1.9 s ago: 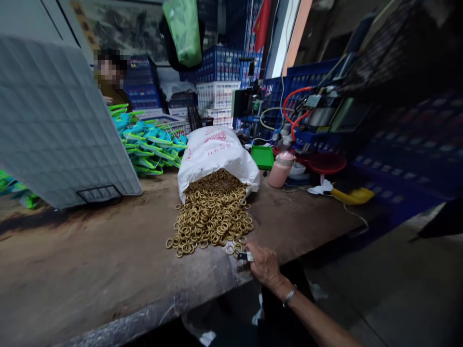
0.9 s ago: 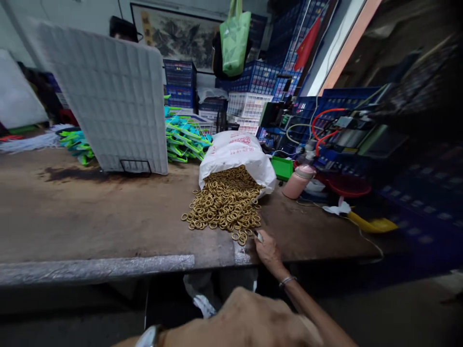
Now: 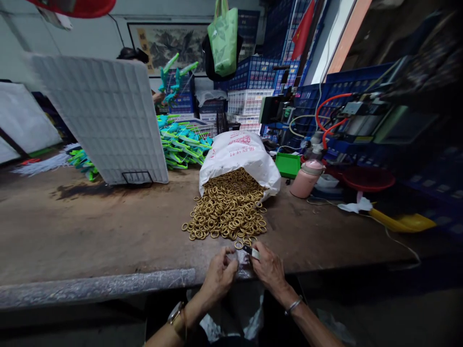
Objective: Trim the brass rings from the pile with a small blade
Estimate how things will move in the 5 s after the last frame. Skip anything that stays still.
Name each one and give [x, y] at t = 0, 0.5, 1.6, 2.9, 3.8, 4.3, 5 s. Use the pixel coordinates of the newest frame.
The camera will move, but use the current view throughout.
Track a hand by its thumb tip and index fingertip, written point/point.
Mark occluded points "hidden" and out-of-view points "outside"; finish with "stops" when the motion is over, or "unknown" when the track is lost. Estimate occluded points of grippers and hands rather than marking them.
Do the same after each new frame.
small blade with white handle: [252, 252] [247, 261] [239, 261] [237, 247] [236, 252] [237, 257] [244, 246]
brass ring: [239, 245] [233, 258] [227, 260] [216, 278] hidden hidden hidden
brass ring: [247, 241] [247, 241] [247, 241] hidden [225, 252] [224, 253] [221, 255]
left hand: [237, 261]/[237, 255] [236, 258]/[237, 266] [229, 258]/[229, 270] [218, 259]/[222, 270] [226, 257]/[225, 265] [220, 256]/[220, 266] [222, 262]/[225, 273]
right hand: [255, 255]/[252, 253] [239, 259]/[240, 261] [237, 263]/[233, 267] [245, 251]/[240, 248] [226, 255]/[229, 267] [229, 257]/[229, 267] [251, 253]/[246, 248]

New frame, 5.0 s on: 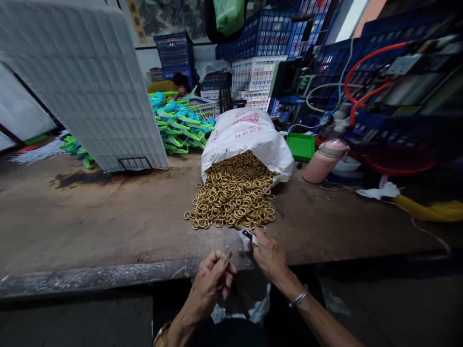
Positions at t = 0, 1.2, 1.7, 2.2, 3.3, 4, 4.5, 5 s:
small blade with white handle: [250, 236] [238, 248] [236, 245] [231, 255] [246, 233] [237, 248] [233, 244] [229, 255]
brass ring: hidden [225, 250] [223, 252] [222, 253] [217, 256] hidden hidden hidden
brass ring: [251, 233] [251, 233] [251, 233] [251, 233] hidden [220, 249] [219, 251] [217, 254]
left hand: [227, 257]/[230, 267] [223, 248]/[221, 257] [222, 249]/[223, 264] [220, 248]/[220, 257] [217, 254]/[219, 253] [222, 247]/[222, 256] [219, 249]/[221, 263] [220, 248]/[220, 259]
right hand: [258, 243]/[252, 238] [227, 246]/[228, 254] [224, 247]/[227, 253] [236, 259]/[228, 260] [251, 235]/[249, 231] [226, 245]/[228, 253] [224, 244]/[227, 253] [235, 259]/[227, 258]

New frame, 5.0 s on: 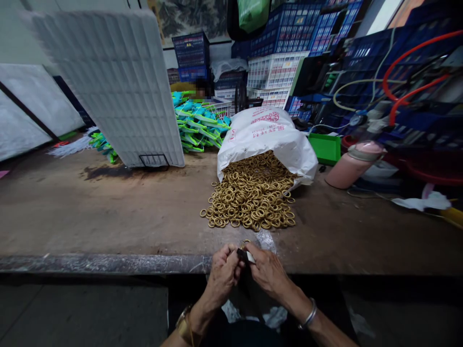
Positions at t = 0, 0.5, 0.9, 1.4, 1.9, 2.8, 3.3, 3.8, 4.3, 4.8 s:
small blade with white handle: [247, 255] [259, 239] [247, 240] [257, 236] [257, 238] [242, 253] [239, 227] [238, 227] [252, 236] [249, 242]
brass ring: hidden [229, 272] [224, 269] hidden hidden hidden [220, 277] [216, 272] hidden hidden
brass ring: [239, 253] [236, 248] [228, 256] hidden hidden hidden hidden hidden hidden hidden
brass ring: [247, 243] [247, 243] [244, 245] [244, 248] [238, 245] [232, 250] [223, 255] hidden hidden hidden
left hand: [240, 248]/[239, 258] [233, 247]/[236, 256] [230, 248]/[231, 246] [240, 249]/[240, 247] [241, 249]/[244, 252] [236, 247]/[236, 256] [224, 251]/[228, 259] [216, 248]/[220, 259] [230, 239]/[231, 242] [238, 239]/[234, 249]
right hand: [254, 261]/[245, 258] [265, 244]/[259, 241] [250, 244]/[249, 242] [249, 244]/[248, 243] [242, 240]/[244, 247] [250, 258]/[241, 255] [249, 234]/[242, 226] [246, 230]/[241, 228] [242, 233]/[244, 243] [239, 238]/[243, 251]

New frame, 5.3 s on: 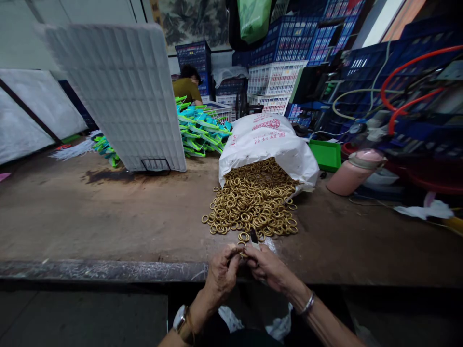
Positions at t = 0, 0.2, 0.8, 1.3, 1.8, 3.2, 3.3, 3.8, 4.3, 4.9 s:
small blade with white handle: [255, 240] [250, 243] [249, 244] [243, 259] [241, 257] [243, 240] [243, 240] [249, 247] [245, 244] [245, 244]
brass ring: [242, 251] [240, 248] [237, 251] [233, 257] [232, 257] hidden hidden hidden hidden hidden
brass ring: [244, 237] [244, 237] [244, 237] [244, 237] [244, 237] hidden hidden [240, 252] [236, 256] [234, 255]
left hand: [241, 256]/[246, 250] [237, 256]/[244, 253] [238, 251]/[238, 262] [235, 255]/[234, 261] [237, 254]/[234, 264] [216, 251]/[219, 255] [217, 251]/[219, 255] [231, 250]/[230, 253] [239, 254]/[237, 267] [233, 254]/[233, 266]
right hand: [242, 247]/[248, 258] [241, 247]/[246, 261] [238, 244]/[242, 260] [250, 264]/[240, 261] [252, 259]/[243, 255] [243, 244]/[244, 239] [243, 243]/[243, 238] [243, 248]/[244, 250] [237, 248]/[239, 258] [236, 246]/[237, 256]

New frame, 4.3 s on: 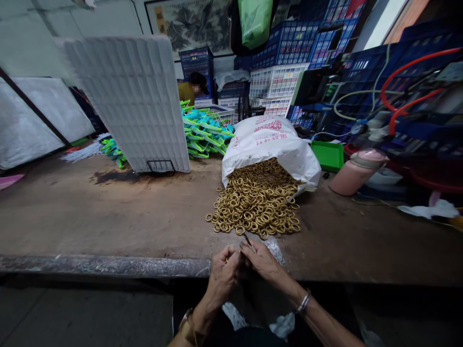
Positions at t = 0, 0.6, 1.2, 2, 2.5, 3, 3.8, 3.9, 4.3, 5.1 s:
small blade with white handle: [248, 241] [249, 240] [242, 255] [240, 231] [247, 231] [253, 242] [252, 239] [251, 238] [246, 244] [246, 238]
brass ring: [239, 252] [237, 250] [232, 253] [227, 256] hidden hidden hidden hidden hidden hidden
brass ring: [239, 229] [239, 229] [239, 229] hidden hidden [240, 249] [238, 247] stops
left hand: [243, 250]/[241, 262] [238, 250]/[237, 261] [238, 251]/[235, 261] [226, 248]/[229, 251] [227, 249]/[226, 255] [238, 246]/[239, 251] [237, 247]/[238, 257] [237, 247]/[238, 257] [236, 252]/[240, 258] [235, 246]/[235, 257]
right hand: [241, 244]/[243, 255] [240, 243]/[241, 252] [253, 265]/[242, 259] [243, 234]/[243, 230] [250, 235]/[245, 234] [241, 244]/[244, 257] [240, 242]/[240, 249] [239, 242]/[240, 250] [236, 245]/[237, 253] [238, 237]/[240, 250]

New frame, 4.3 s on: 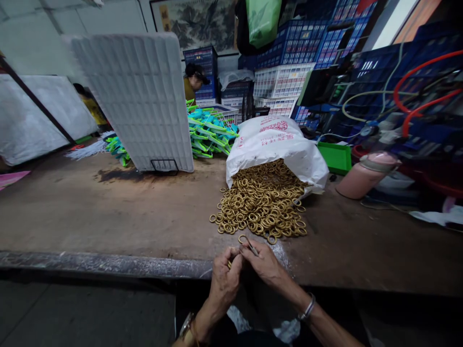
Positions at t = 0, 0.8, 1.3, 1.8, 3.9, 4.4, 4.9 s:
small blade with white handle: [252, 247] [251, 240] [248, 253] [253, 249] [241, 242] [239, 240] [248, 243]
right hand: [241, 247]/[242, 256] [244, 240]/[245, 253] [257, 262]/[244, 254] [261, 261]/[245, 249] [253, 245]/[245, 234] [253, 245]/[245, 234] [259, 249]/[250, 242]

